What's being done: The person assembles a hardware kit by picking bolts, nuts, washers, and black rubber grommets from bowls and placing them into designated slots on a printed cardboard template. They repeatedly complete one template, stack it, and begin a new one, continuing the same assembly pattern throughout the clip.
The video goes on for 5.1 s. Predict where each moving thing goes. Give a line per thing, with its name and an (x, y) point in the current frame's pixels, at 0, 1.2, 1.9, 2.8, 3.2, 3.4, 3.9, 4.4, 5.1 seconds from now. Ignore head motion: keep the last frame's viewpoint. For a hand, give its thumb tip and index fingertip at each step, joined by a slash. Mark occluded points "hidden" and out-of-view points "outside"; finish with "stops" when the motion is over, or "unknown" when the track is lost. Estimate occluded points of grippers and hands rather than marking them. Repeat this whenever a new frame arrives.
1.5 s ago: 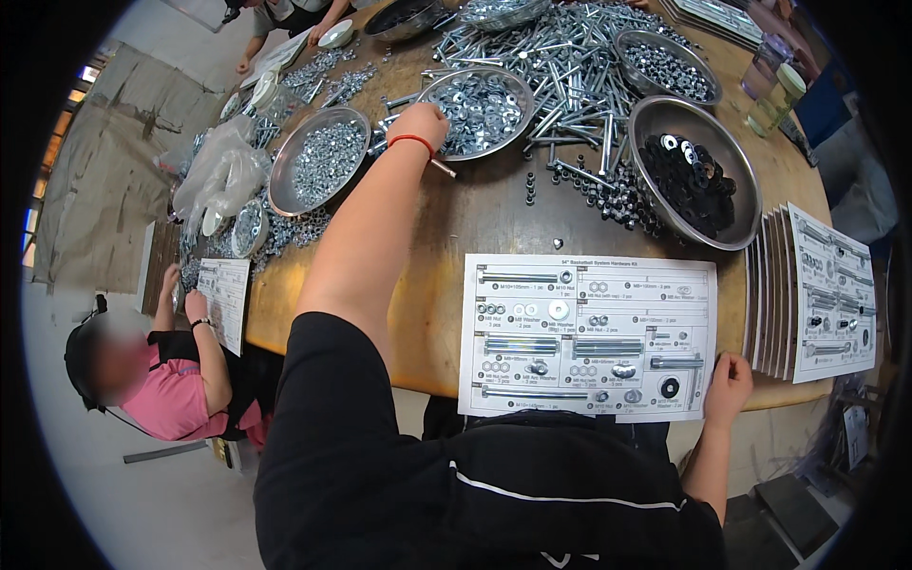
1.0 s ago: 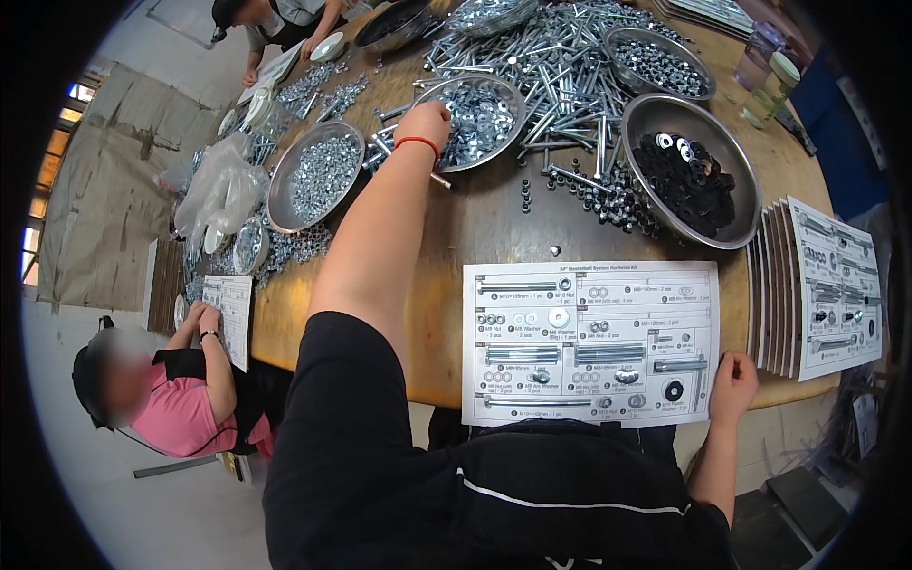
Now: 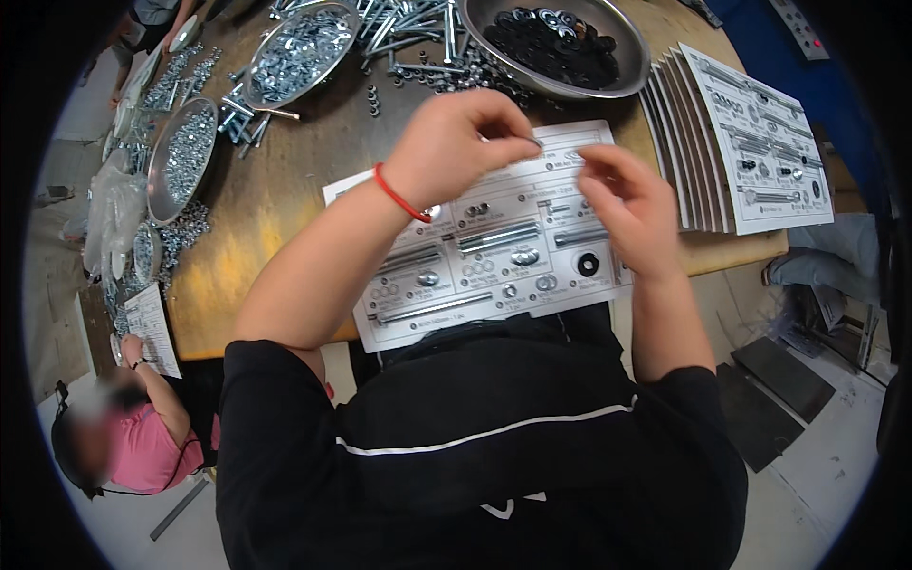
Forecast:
small bunch of silver washers: (537, 144) (569, 163) (572, 155) stops
three dark lock nuts: hidden hidden hidden hidden hidden hidden hidden (398, 116) (429, 123)
left hand: (528, 151)/(521, 142) (562, 171)/(561, 157) (562, 160)/(557, 149) (354, 244)/(338, 223) (407, 150)/(372, 106) (429, 125)/(410, 92) (422, 143)/(419, 123) (401, 128)/(397, 119) (430, 133)/(430, 124)
right hand: (582, 181)/(579, 161) (584, 198)/(585, 188) (580, 163)/(578, 151) (640, 211)/(637, 191) (514, 126)/(528, 110) (473, 107)/(473, 89) (474, 125)/(474, 116) (476, 108)/(480, 108) (471, 130)/(466, 115)

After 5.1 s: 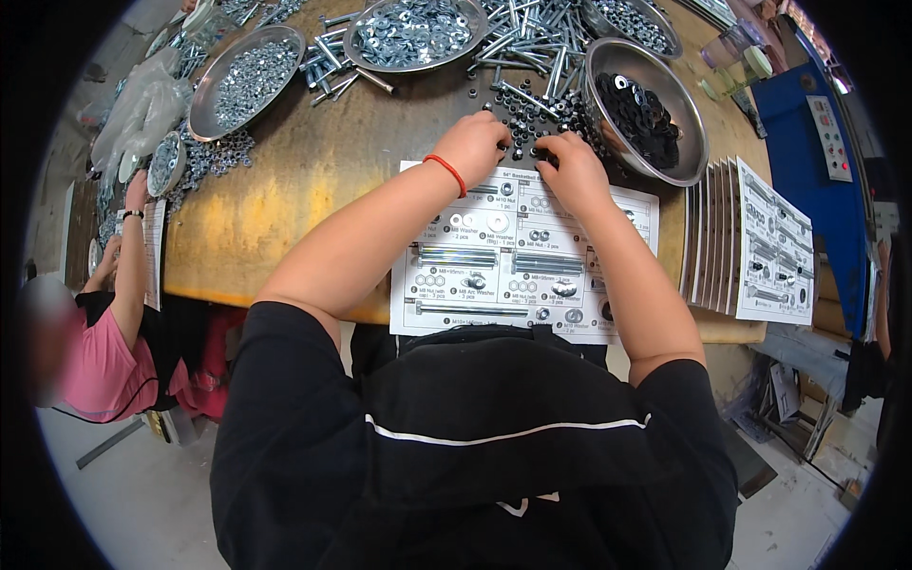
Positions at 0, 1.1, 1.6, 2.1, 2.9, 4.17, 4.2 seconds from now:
three dark lock nuts: (504, 144) (435, 280) stops
three dark lock nuts: (542, 154) (525, 144) (528, 150) (536, 144) (524, 287) stops
left hand: (502, 153)/(504, 146) (431, 285)/(436, 274) (410, 277)/(406, 263) (369, 246)/(364, 241) (371, 236)/(363, 224) (520, 124)/(522, 111) (516, 107)/(520, 95)
right hand: (540, 165)/(539, 150) (528, 152)/(520, 130) (534, 159)/(527, 140) (539, 147)/(533, 136) (540, 280)/(534, 262) (568, 171)/(568, 157) (572, 159)/(571, 146)

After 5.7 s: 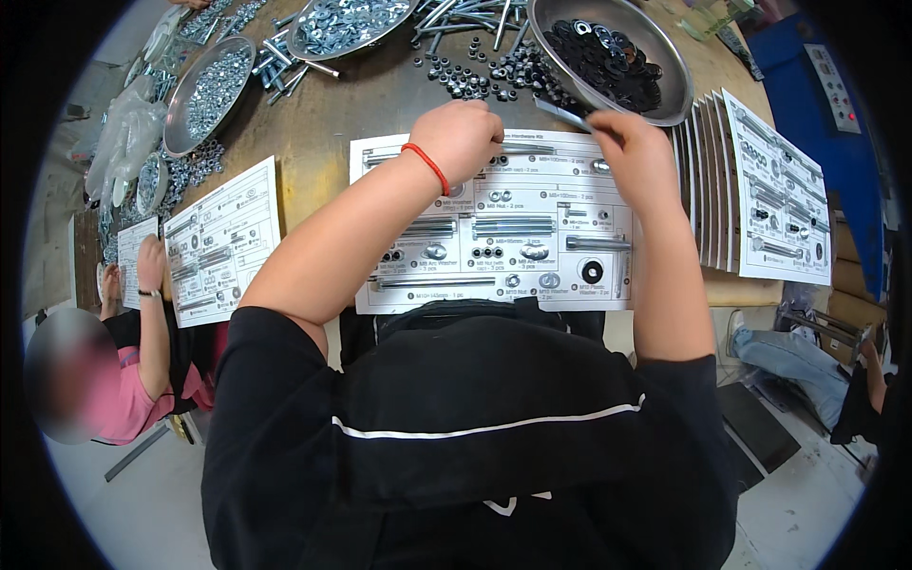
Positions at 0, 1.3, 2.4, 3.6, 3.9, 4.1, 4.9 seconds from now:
long silver bolts: (561, 114) (558, 150) stops
long silver bolts: hidden (486, 36) (523, 37) (566, 186) (552, 182) stops
left hand: (493, 148)/(490, 142) (487, 47)/(475, 35) (493, 62)/(488, 52) (517, 185)/(517, 183) (439, 177)/(440, 155) (336, 231)/(323, 208) (345, 218)/(359, 203)
right hand: (600, 132)/(593, 118) (628, 143)/(629, 144) (619, 139)/(625, 121) (609, 193)/(609, 185) (638, 201)/(641, 190) (645, 247)/(652, 229) (645, 253)/(659, 228)

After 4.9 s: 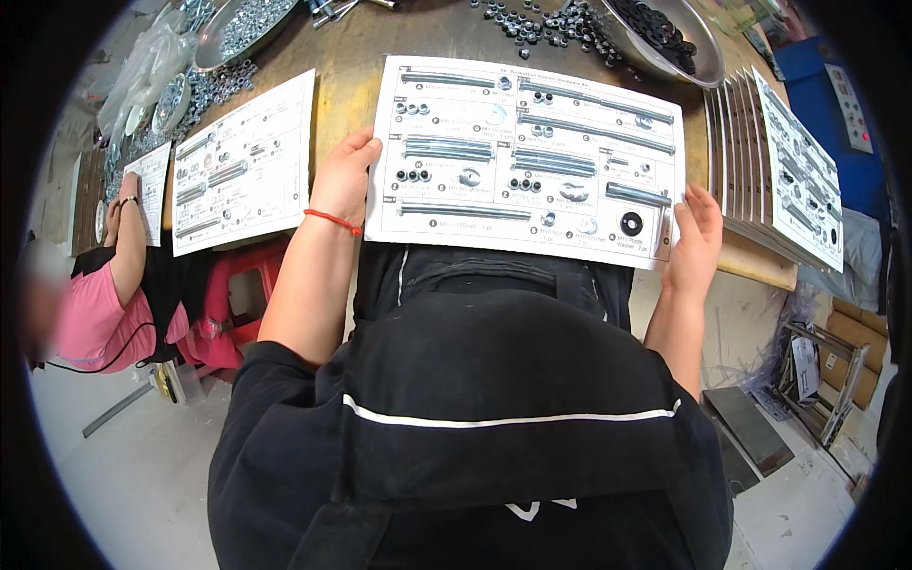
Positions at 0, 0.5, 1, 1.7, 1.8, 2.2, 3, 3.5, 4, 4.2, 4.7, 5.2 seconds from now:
printed cardboard hardware template: (527, 160) (502, 161) (526, 150) (735, 212) (751, 205) (762, 182) (775, 162) stops
printed cardboard hardware template: (242, 164) (242, 164) (242, 164) (242, 164) (242, 164) (242, 164) (242, 164) (242, 164) (266, 170) (269, 167) (275, 169) (287, 173)
left hand: (377, 138)/(392, 128) (315, 164)/(330, 142) (296, 135)/(332, 110) (713, 116)/(714, 108) (740, 128)/(738, 117) (768, 135)/(762, 125) (663, 96)/(656, 91) (332, 126)/(315, 112) (180, 259)/(182, 247) (179, 255)/(180, 244) (188, 240)/(190, 240) (198, 236)/(194, 242)
right hand: (680, 205)/(691, 185) (684, 201)/(701, 169) (719, 233)/(739, 197) (837, 315)/(843, 305) (846, 295)/(849, 287) (854, 234)/(855, 228) (782, 324)/(773, 308) (515, 183)/(506, 167) (355, 90)/(357, 50) (370, 85)/(374, 45) (381, 86)/(399, 52) (367, 84)/(377, 58)

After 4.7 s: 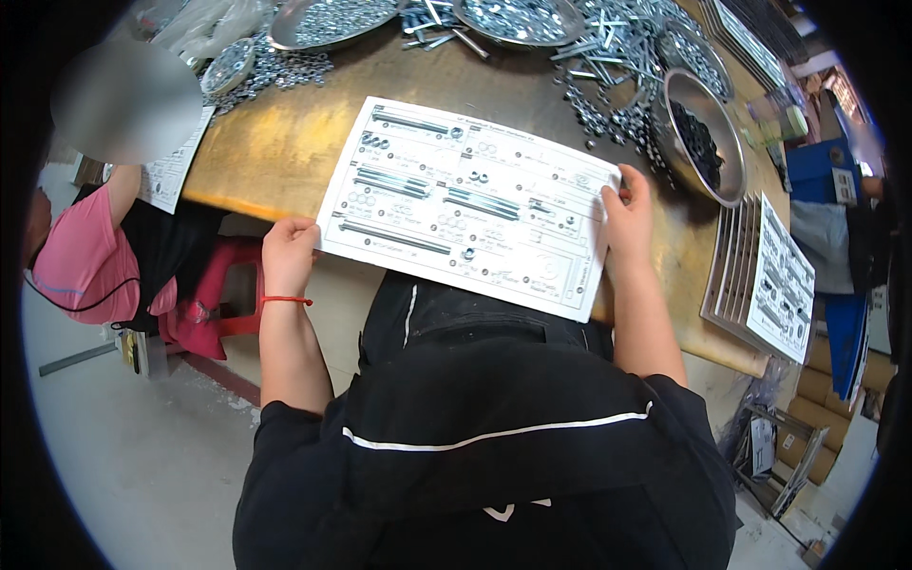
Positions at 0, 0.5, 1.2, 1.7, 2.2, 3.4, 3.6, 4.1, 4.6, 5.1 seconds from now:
pair of short silver bolts: hidden hidden hidden (359, 68) (433, 80) (558, 241) stops
left hand: (314, 226)/(316, 227) (329, 227)/(317, 230) (345, 93)/(338, 84) (356, 64)/(357, 75) (378, 86)/(410, 69) (319, 151)/(315, 125) (315, 146)/(313, 131) (318, 145)/(319, 139) stops
right hand: (602, 189)/(618, 167) (610, 191)/(621, 173) (565, 215)/(571, 202) (571, 218)/(575, 208) (449, 155)/(454, 131) (605, 230)/(613, 216) (645, 129)/(649, 120) (630, 129)/(635, 125) (633, 129)/(640, 123) (629, 121)/(641, 119)

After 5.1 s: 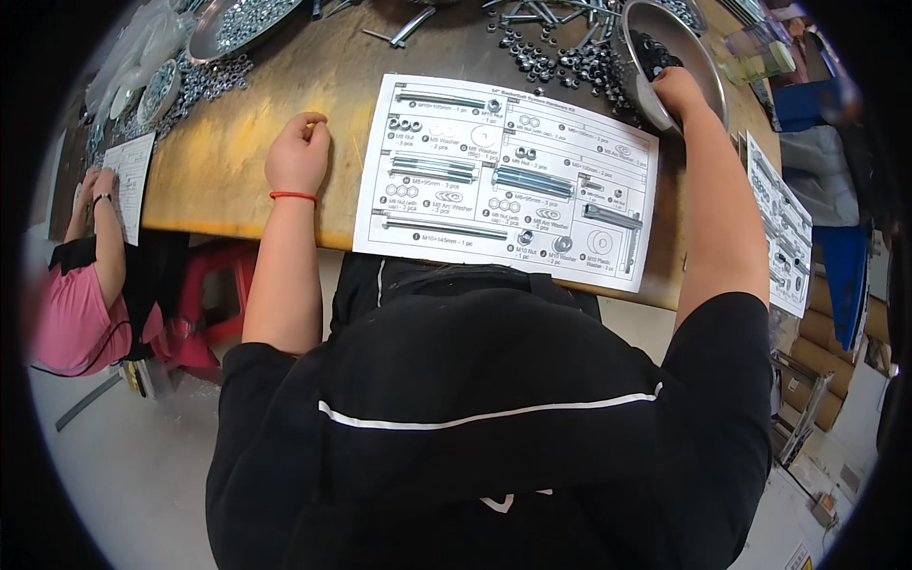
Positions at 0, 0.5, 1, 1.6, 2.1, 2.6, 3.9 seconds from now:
black plastic washer: hidden (663, 142) (600, 245) stops
left hand: (321, 125)/(321, 121) (316, 127)/(315, 124) (325, 126)/(326, 120) (538, 92)/(526, 79) (533, 81)/(525, 66) (499, 77)/(495, 67) (499, 64)/(500, 56)
right hand: (646, 87)/(656, 84) (655, 159)/(665, 147) (614, 250)/(624, 241) (553, 87)/(558, 74) (549, 90)/(555, 82) (551, 88)/(553, 69) (560, 93)/(558, 84)

